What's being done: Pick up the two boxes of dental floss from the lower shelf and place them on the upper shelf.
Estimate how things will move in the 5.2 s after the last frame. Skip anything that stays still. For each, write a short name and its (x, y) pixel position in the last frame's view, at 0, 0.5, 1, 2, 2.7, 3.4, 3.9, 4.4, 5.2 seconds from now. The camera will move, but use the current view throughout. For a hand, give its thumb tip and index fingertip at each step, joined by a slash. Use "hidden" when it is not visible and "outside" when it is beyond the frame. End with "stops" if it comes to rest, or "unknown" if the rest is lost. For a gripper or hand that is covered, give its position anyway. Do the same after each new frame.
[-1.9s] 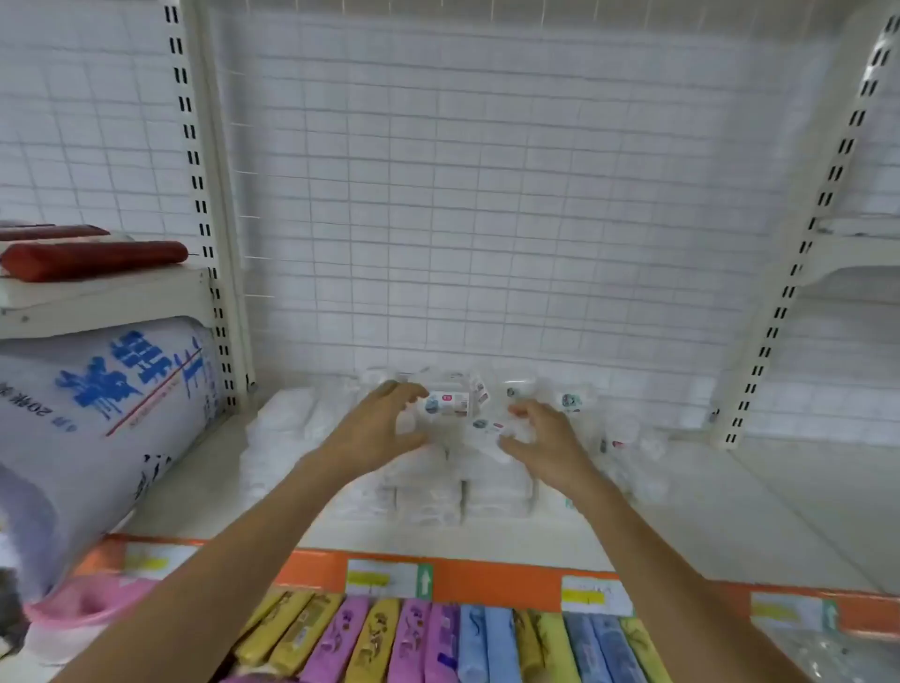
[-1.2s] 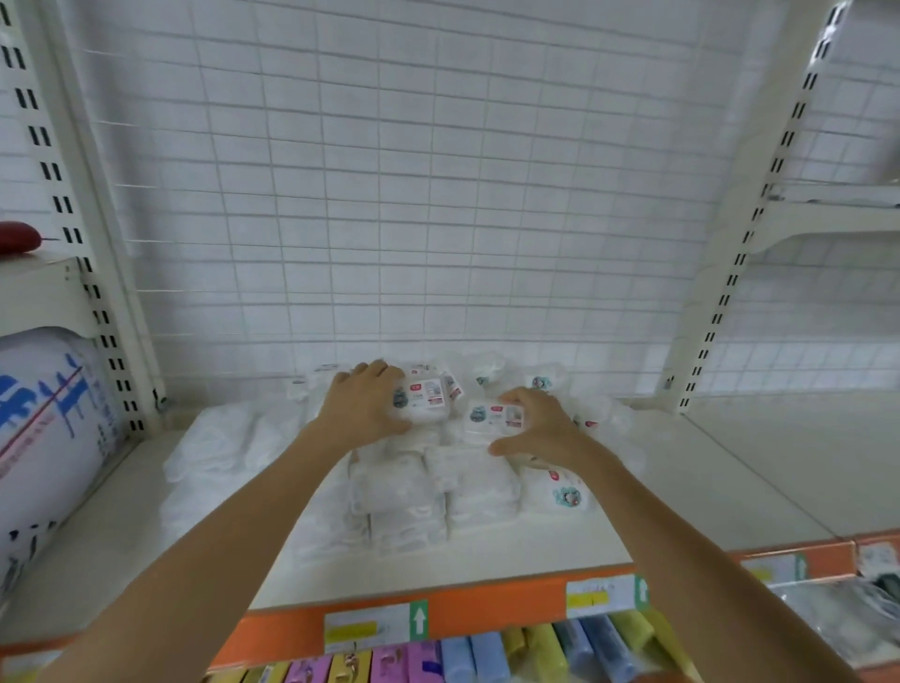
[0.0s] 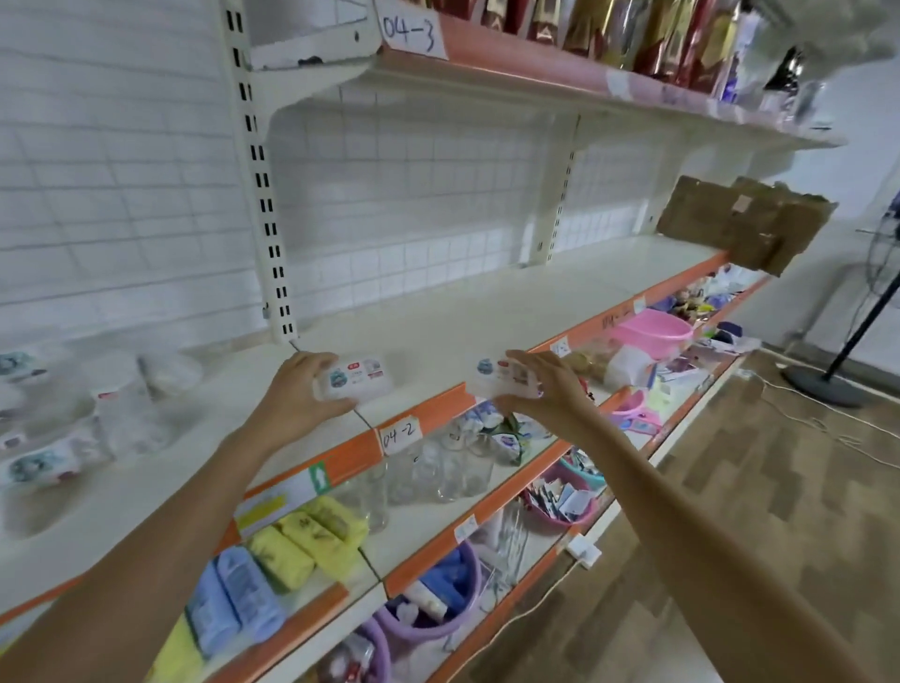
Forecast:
clear dental floss box: (352, 377) (345, 323) (325, 324) stops
clear dental floss box: (503, 375) (433, 311) (383, 307) (364, 310) stops
left hand: (354, 405)/(336, 358) (350, 337)/(327, 312) (313, 358)/(297, 344) (322, 328)/(300, 331) (323, 333)/(307, 328) (351, 580)/(310, 593) outside unknown
right hand: (494, 401)/(505, 350) (428, 330)/(431, 296) (384, 319)/(382, 293) (373, 316)/(373, 302) (424, 304)/(419, 298) (445, 448)/(430, 449) outside outside outside

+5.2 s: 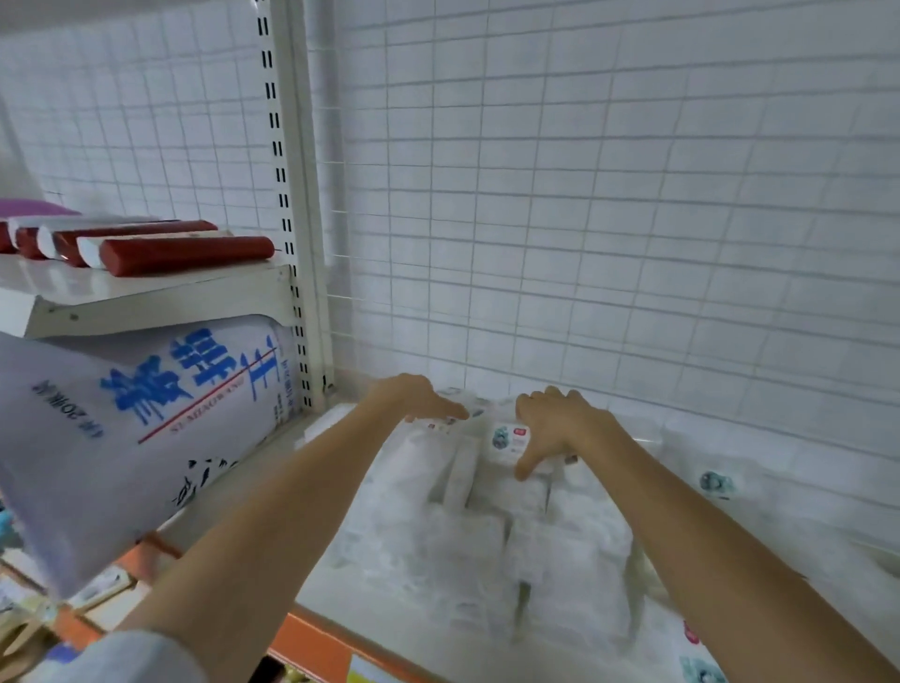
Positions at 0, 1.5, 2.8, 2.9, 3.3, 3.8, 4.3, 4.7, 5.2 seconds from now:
clear dental floss box: (453, 410) (413, 400) hidden hidden outside outside outside outside outside
clear dental floss box: (512, 439) (532, 405) hidden hidden hidden outside outside outside outside
left hand: (466, 413)/(426, 415) (396, 425)/(411, 376) unknown
right hand: (515, 472)/(523, 413) (528, 436)/(557, 379) unknown

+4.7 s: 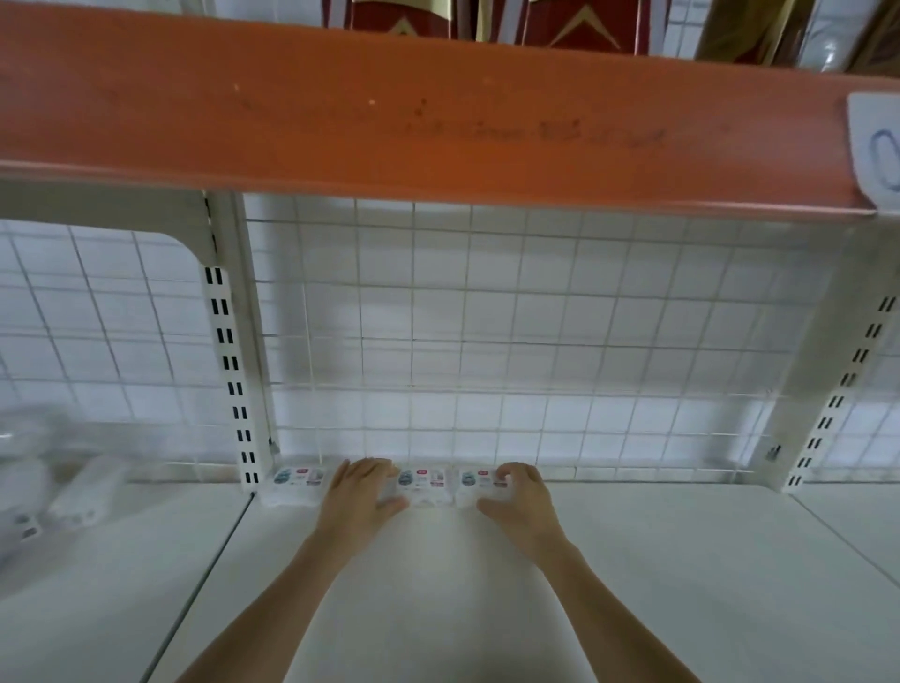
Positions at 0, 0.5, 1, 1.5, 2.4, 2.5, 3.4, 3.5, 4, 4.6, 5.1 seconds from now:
left hand: (413, 496)/(399, 463) (405, 514)/(397, 483) (379, 585)/(379, 559) outside unknown
right hand: (482, 503)/(496, 476) (477, 494)/(495, 469) (526, 611)/(530, 575) outside unknown

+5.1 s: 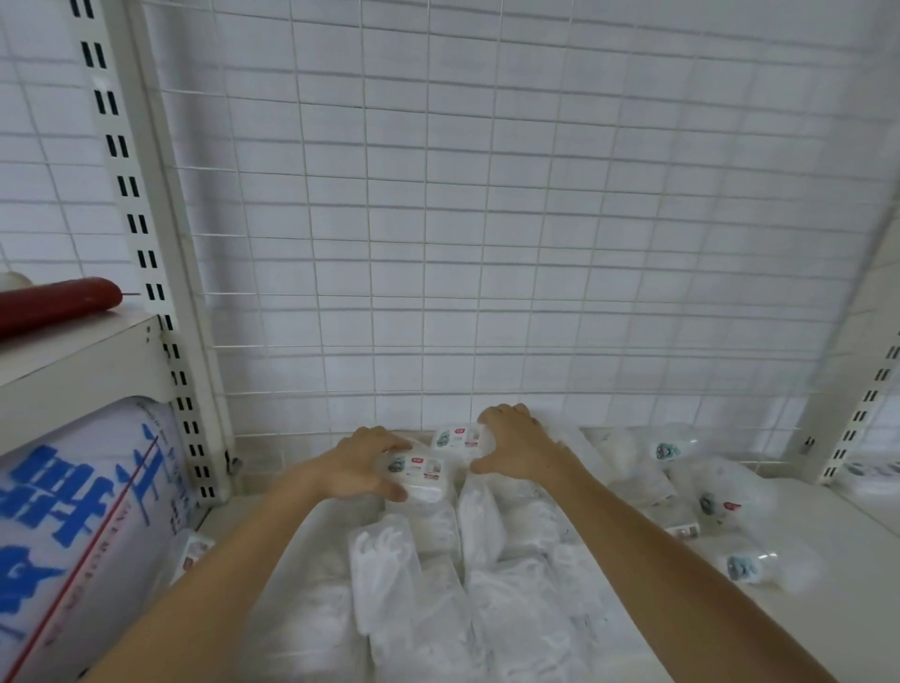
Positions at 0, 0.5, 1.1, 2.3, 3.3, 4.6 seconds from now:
clear dental floss box: (415, 472) (549, 436) outside outside outside outside
clear dental floss box: (463, 442) (743, 452) outside outside outside outside
left hand: (408, 497)/(413, 445) (542, 465)/(530, 398) outside outside/(889, 489) outside/(877, 498) outside
right hand: (466, 466)/(480, 421) (747, 495)/(752, 424) outside outside outside outside

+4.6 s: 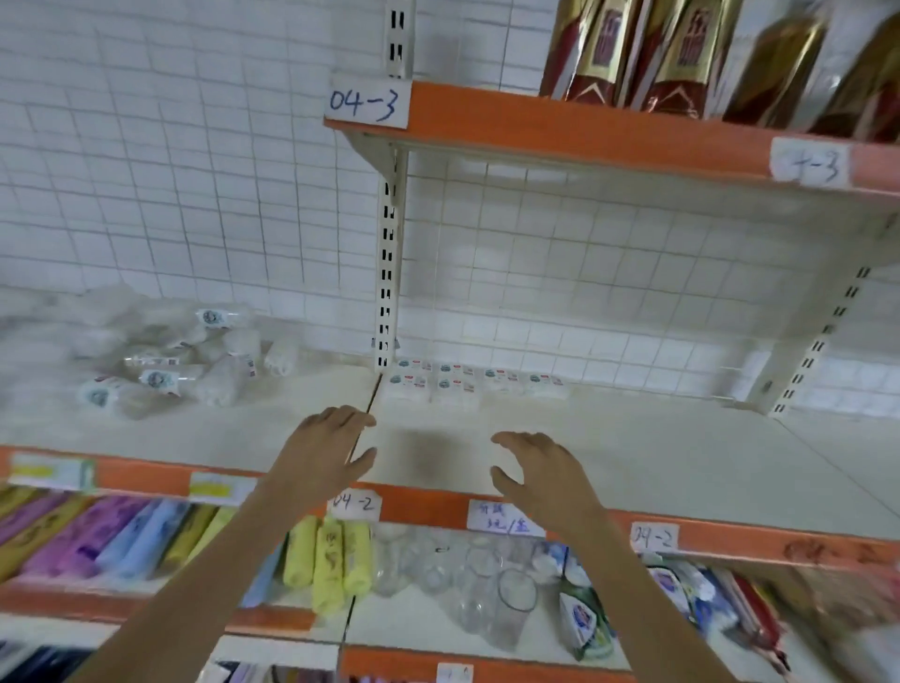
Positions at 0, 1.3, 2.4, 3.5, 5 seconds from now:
clear dental floss box: hidden hidden (53, 296) (22, 278) (77, 301)
left hand: (368, 453)/(364, 440) outside outside outside outside
right hand: (493, 459)/(491, 428) outside (35, 306)/(63, 292) (17, 256)/(22, 252) (59, 326)/(86, 281)

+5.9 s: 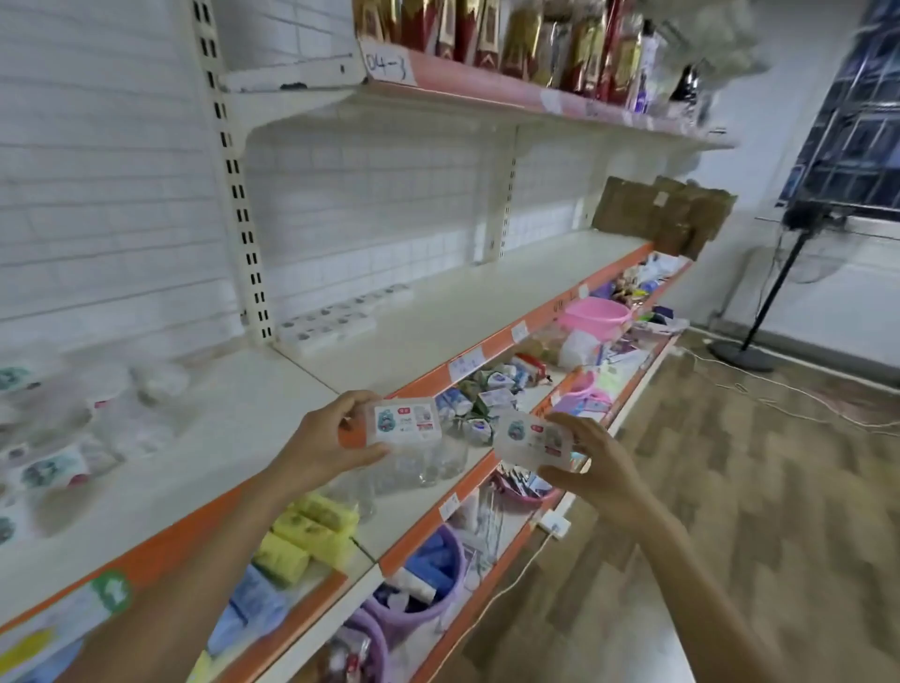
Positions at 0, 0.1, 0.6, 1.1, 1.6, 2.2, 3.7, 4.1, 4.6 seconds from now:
clear dental floss box: (402, 423) (412, 402) (402, 306) (408, 292) (410, 287) (405, 292) (484, 294) hidden hidden
clear dental floss box: (534, 439) (536, 418) (477, 303) (448, 279) (426, 286) (427, 285) (506, 285) hidden hidden
left hand: (388, 452)/(382, 402) (402, 427)/(395, 382) (395, 326)/(377, 299) (406, 305)/(377, 296) (404, 306)/(363, 302) (388, 316)/(363, 293) (464, 661)/(413, 661) outside unknown
right hand: (541, 474)/(543, 416) (541, 454)/(542, 401) (479, 333)/(479, 302) (447, 303)/(442, 283) (420, 305)/(410, 287) (420, 303)/(410, 284) (495, 466)/(469, 458) (302, 651)/(260, 644) outside

